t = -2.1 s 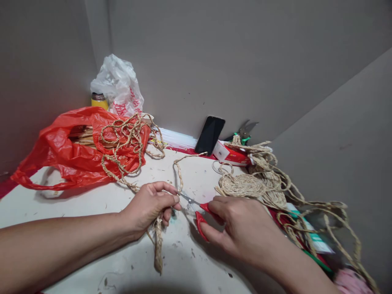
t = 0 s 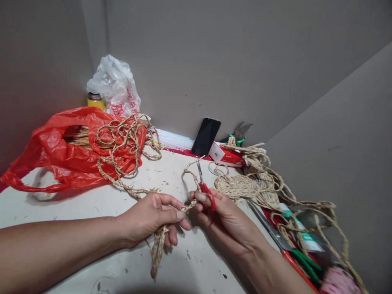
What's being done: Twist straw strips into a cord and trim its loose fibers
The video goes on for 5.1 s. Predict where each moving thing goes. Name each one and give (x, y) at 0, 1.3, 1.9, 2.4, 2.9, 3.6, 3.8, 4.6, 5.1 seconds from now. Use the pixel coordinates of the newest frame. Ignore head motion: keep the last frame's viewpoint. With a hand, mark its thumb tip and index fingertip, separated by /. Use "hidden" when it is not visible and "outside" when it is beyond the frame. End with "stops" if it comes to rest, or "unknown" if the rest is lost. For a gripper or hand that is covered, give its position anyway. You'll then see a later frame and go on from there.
small red-handled scissors: (204, 187) (198, 198) (195, 198) (194, 198) (194, 199) (202, 188) (212, 184) (218, 185) (213, 185)
twisted straw cord: (184, 209) (171, 190) (174, 194) (174, 194) (173, 193) (185, 207) (187, 208) (192, 210) (181, 203)
left hand: (187, 211)/(186, 214) (174, 192)/(175, 189) (175, 198)/(177, 191) (173, 198)/(177, 189) (176, 195)/(176, 188) (187, 215)/(186, 208) (190, 223)/(186, 207) (193, 218)/(196, 223) (187, 210)/(184, 218)
right hand: (196, 193)/(194, 197) (205, 206)/(213, 206) (201, 205)/(211, 208) (199, 207)/(210, 211) (198, 206)/(211, 216) (193, 194)/(198, 208) (201, 191)/(206, 203) (207, 191)/(211, 202) (203, 190)/(211, 204)

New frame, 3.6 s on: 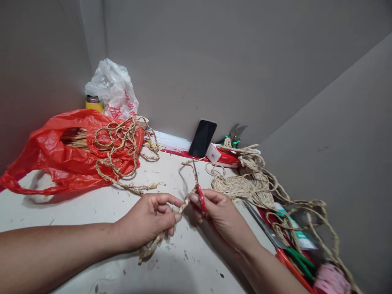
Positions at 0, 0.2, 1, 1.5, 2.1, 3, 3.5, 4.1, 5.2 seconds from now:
small red-handled scissors: (198, 189) (208, 184) (214, 185) (209, 186) (188, 202) (188, 203) (191, 203) (198, 189) (208, 185)
twisted straw cord: (183, 207) (184, 208) (188, 211) (178, 204) (168, 189) (169, 191) (170, 190) (179, 204) (186, 206)
left hand: (184, 215)/(184, 209) (187, 224)/(183, 207) (190, 218)/(193, 223) (184, 211)/(182, 218) (174, 193)/(173, 196) (175, 195)/(173, 187) (175, 194)/(172, 185) (187, 219)/(182, 190) (185, 212)/(187, 209)
right hand: (190, 194)/(194, 208) (197, 192)/(202, 203) (203, 191)/(207, 202) (199, 191)/(208, 205) (194, 214)/(204, 213) (193, 212)/(204, 222) (196, 208)/(205, 219) (189, 194)/(193, 209) (199, 187)/(204, 201)

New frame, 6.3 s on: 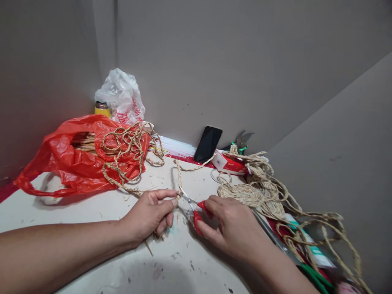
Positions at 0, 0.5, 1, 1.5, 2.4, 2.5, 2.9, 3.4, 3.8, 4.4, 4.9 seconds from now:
small red-handled scissors: (194, 207) (192, 209) (191, 210) (191, 210) (187, 210) (187, 209) (192, 210) (192, 215) (193, 217) (194, 215) (187, 216)
twisted straw cord: (179, 194) (176, 195) (177, 194) (176, 193) (170, 194) (170, 195) (169, 193) (174, 196) stops
left hand: (180, 199)/(180, 197) (177, 199)/(178, 199) (179, 201)/(179, 200) (179, 201)/(179, 199) (171, 200)/(167, 199) (172, 201)/(165, 200) (171, 196)/(163, 199) (170, 203)/(171, 205) (167, 202)/(171, 198) (175, 198)/(167, 187) (175, 198)/(168, 185)
right hand: (200, 217)/(208, 221) (196, 218)/(208, 228) (196, 219)/(208, 230) (195, 221)/(208, 234) (192, 219)/(201, 228) (192, 218)/(201, 225) (199, 220)/(210, 229) (199, 224)/(211, 230) (201, 229)/(215, 240) (200, 227)/(214, 241) (195, 228)/(207, 239)

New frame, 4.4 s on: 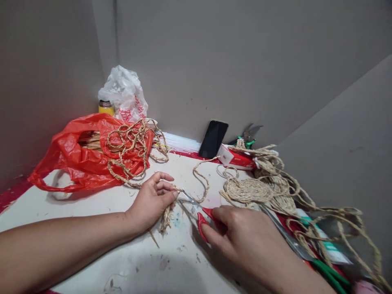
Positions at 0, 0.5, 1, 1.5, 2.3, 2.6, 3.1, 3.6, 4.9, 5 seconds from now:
small red-handled scissors: (199, 209) (193, 211) (192, 210) (195, 203) (205, 195) (216, 188) (221, 185) (218, 185) (195, 209) (196, 209)
twisted straw cord: (181, 191) (180, 189) (180, 189) (180, 189) (191, 211) (195, 209) (200, 208) (200, 210) (184, 190) (184, 190)
left hand: (180, 192)/(171, 182) (180, 193)/(172, 180) (179, 193)/(170, 178) (179, 191)/(170, 177) (195, 236)/(194, 192) (196, 219)/(192, 216) (197, 222)/(200, 218) unknown
right hand: (206, 221)/(220, 234) (200, 222)/(212, 233) (195, 220)/(207, 236) (197, 214)/(209, 236) (194, 201)/(199, 212) (206, 193)/(210, 205) (211, 191)/(219, 204) (208, 193)/(216, 204) (204, 222)/(218, 235) (204, 222)/(218, 236)

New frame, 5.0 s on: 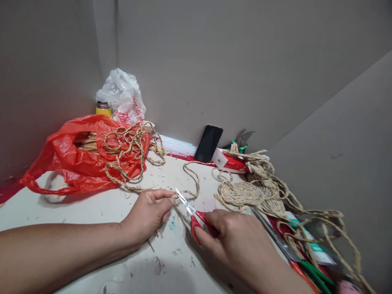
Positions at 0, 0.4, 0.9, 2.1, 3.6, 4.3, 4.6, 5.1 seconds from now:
small red-handled scissors: (192, 212) (195, 206) (206, 190) (216, 186) (201, 222) stops
twisted straw cord: (180, 194) (179, 194) (191, 212) (200, 210) (187, 208) stops
left hand: (179, 197)/(179, 199) (179, 196)/(179, 197) (194, 227)/(194, 211) (194, 216)/(195, 224) (185, 209)/(183, 214) (183, 208)/(185, 214) (181, 209)/(183, 212) (179, 208)/(183, 212)
right hand: (199, 226)/(212, 239) (199, 218)/(214, 237) (201, 194)/(196, 200) (206, 189)/(216, 207) (211, 234)/(225, 240) (208, 232)/(228, 241) (208, 233)/(230, 245) (212, 232)/(233, 248)

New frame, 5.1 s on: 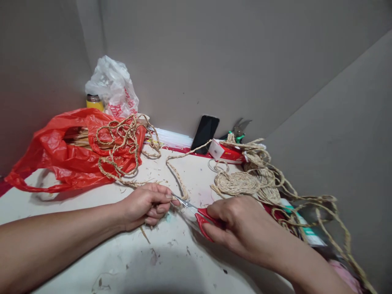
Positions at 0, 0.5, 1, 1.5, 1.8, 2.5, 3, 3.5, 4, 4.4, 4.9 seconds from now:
small red-handled scissors: (195, 210) (198, 185) (199, 187) (205, 183) (192, 199) (192, 203) (189, 204) (189, 204) (204, 184) (186, 180) (206, 181)
twisted straw cord: (182, 201) (183, 192) (186, 200) (175, 188) (176, 187) (175, 189) (173, 190) (173, 190) (175, 190) (177, 192) (185, 193)
left hand: (173, 200)/(176, 204) (173, 199)/(179, 195) (188, 207)/(184, 212) (177, 192)/(175, 198) (176, 191)/(174, 195) (175, 195)/(173, 197) (176, 193)/(173, 197) (176, 193)/(173, 197) (176, 193)/(178, 195) (178, 199)/(180, 199) (178, 204)/(180, 205)
right hand: (206, 221)/(226, 236) (193, 186)/(197, 204) (191, 193)/(191, 203) (198, 195)/(206, 207) (201, 210)/(210, 213) (201, 212)/(208, 214) (197, 213)/(208, 219) (197, 213)/(210, 222) (200, 195)/(209, 214) (180, 186)/(186, 196) (199, 182)/(201, 191)

